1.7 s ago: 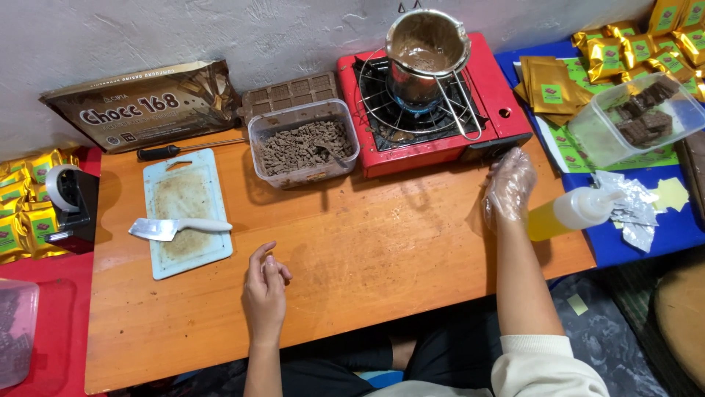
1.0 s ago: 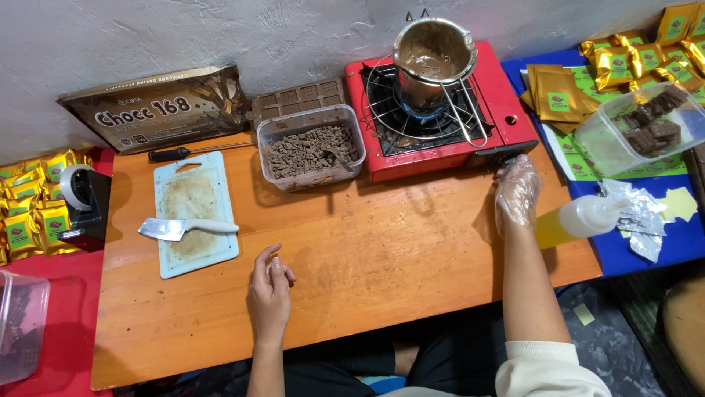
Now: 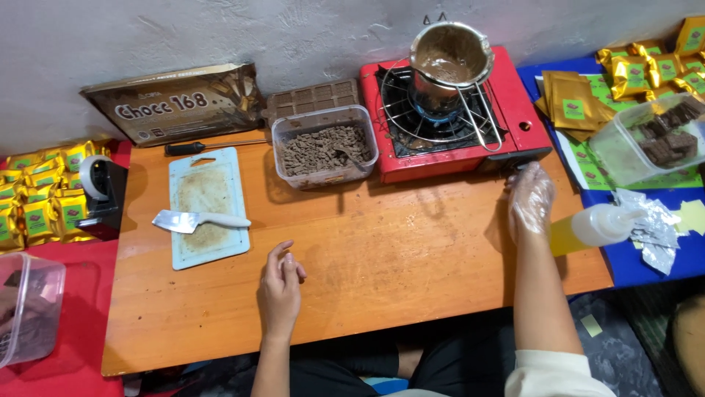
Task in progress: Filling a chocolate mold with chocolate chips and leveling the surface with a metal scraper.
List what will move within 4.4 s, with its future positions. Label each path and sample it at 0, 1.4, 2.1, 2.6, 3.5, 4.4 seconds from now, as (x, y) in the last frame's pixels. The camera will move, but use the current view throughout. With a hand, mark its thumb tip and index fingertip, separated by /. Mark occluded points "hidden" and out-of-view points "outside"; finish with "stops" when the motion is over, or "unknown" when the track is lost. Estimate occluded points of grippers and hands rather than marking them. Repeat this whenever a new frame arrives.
brown silicone chocolate mold: (313, 101) (310, 95) (309, 87) (307, 38) (347, 247) (350, 248)
left hand: (290, 257)/(293, 245) (269, 101)/(268, 109) (269, 74)/(274, 74) (272, 36)/(274, 29) (288, 261)/(293, 247) (215, 238)/(237, 216)
right hand: (536, 167)/(527, 182) (449, 252)/(450, 251) (456, 255)/(451, 255) (443, 252)/(445, 251) (391, 226)/(392, 216) (420, 243)/(413, 237)

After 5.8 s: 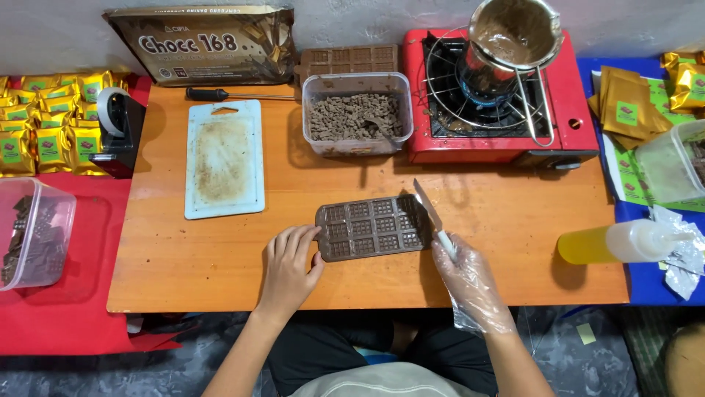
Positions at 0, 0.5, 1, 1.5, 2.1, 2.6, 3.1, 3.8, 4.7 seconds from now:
brown silicone chocolate mold: (372, 227) (373, 244) (379, 243) (367, 221) stops
white-handled knife: (436, 223) (406, 207) (419, 209) (382, 263) (371, 268) (372, 265) (377, 254) (390, 217) (394, 209)
left hand: (315, 256)/(319, 231) (352, 297)/(344, 284) (368, 301)/(340, 263) (351, 293)/(345, 274) (349, 309)/(350, 283) (349, 309)/(348, 277) stops
right hand: (429, 248)/(434, 243) (408, 220)/(404, 210) (419, 219)/(421, 204) (398, 286)/(383, 260) (399, 290)/(373, 270) (405, 286)/(373, 268) (404, 276)/(379, 255) (407, 247)/(391, 220) (419, 242)/(396, 212)

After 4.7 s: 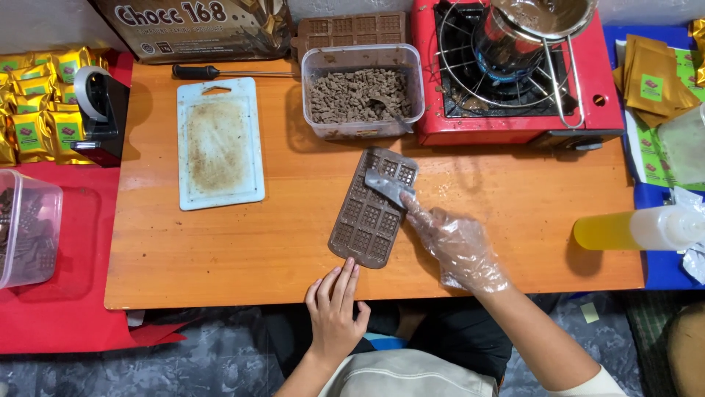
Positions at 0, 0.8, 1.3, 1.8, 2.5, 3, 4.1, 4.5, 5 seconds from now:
brown silicone chocolate mold: (373, 207) (373, 208) (372, 207) (373, 205) (378, 231) (364, 228) stops
white-handled knife: (404, 196) (407, 187) (405, 195) (395, 269) (427, 240) (409, 272) (414, 242) stops
left hand: (357, 299)/(357, 268) (357, 298)/(356, 267) (358, 299)/(355, 268) (357, 299)/(357, 267) (352, 277)/(340, 226) (346, 251)/(331, 210) (349, 254)/(344, 217) stops
right hand: (429, 230)/(406, 199) (421, 220)/(406, 185) (420, 221)/(408, 193) (412, 290)/(398, 267) (440, 267)/(430, 237) (431, 289)/(414, 271) (426, 267)/(423, 249) stops

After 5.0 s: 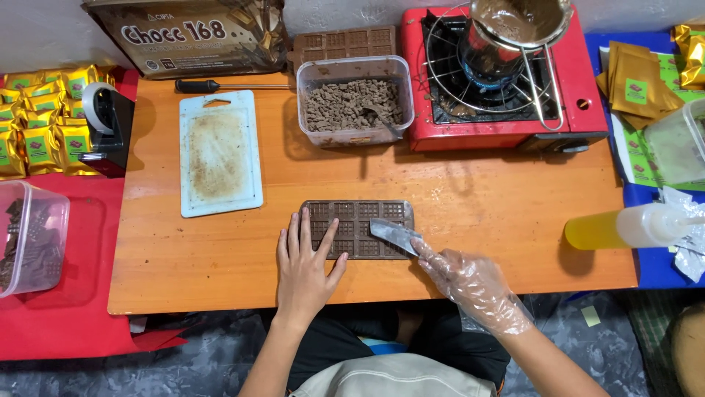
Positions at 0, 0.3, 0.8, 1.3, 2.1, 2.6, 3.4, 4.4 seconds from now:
white-handled knife: (412, 241) (413, 240) (401, 246) (392, 237) (405, 229) (396, 254) (397, 240) (397, 222)
left hand: (345, 255)/(336, 220) (345, 254)/(336, 221) (345, 262)/(332, 242) (341, 260)/(324, 239) (341, 257)/(326, 235) (337, 243)/(332, 218) (339, 246)/(338, 218) (339, 246)/(338, 218)
right hand: (425, 268)/(420, 249) (426, 267)/(420, 249) (417, 274)/(404, 250) (405, 271)/(397, 241) (411, 257)/(403, 232) (419, 275)/(401, 252) (417, 262)/(401, 244) (417, 246)/(400, 227)

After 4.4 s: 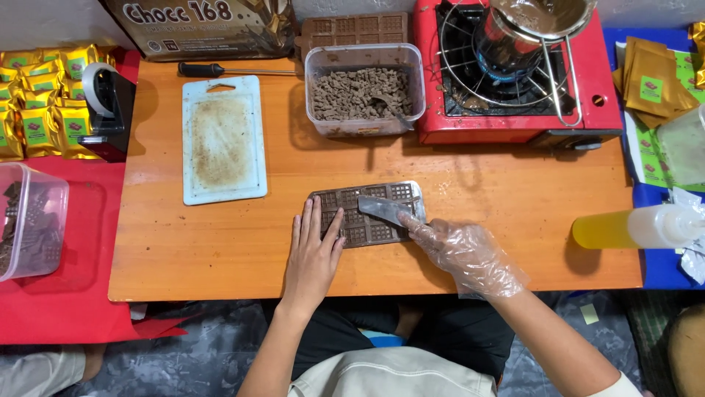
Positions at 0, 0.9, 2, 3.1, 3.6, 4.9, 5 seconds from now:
brown silicone chocolate mold: (367, 215) (367, 215) (373, 221) (382, 225) stops
white-handled knife: (403, 216) (402, 216) (390, 221) (426, 211) stops
left hand: (344, 239)/(343, 210) (344, 239)/(343, 210) (358, 258)/(332, 215) (364, 268)/(342, 239) stops
right hand: (423, 241)/(406, 221) (420, 240)/(407, 220) (397, 248)/(393, 227) (431, 237)/(426, 216) (434, 234)/(429, 214) stops

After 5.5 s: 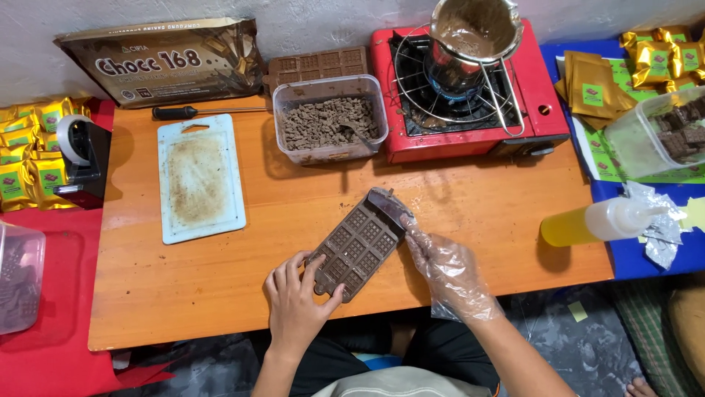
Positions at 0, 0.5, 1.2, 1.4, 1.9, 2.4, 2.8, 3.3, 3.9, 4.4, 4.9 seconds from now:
brown silicone chocolate mold: (359, 245) (346, 240) (322, 234) stops
white-handled knife: (404, 218) (429, 238) (418, 232) stops
left hand: (341, 287)/(320, 260) (314, 267)/(317, 241) (345, 260)/(335, 243) (345, 255)/(340, 236) (344, 256)/(347, 232) stops
right hand: (416, 246)/(403, 222) (447, 241)/(437, 235) (427, 233)/(406, 219) (428, 237)/(409, 224) (429, 235)/(410, 227) (431, 234)/(414, 224) (432, 233)/(416, 224) (434, 228)/(417, 221) (436, 227)/(419, 220) (436, 229)/(416, 221) (433, 232)/(415, 225)

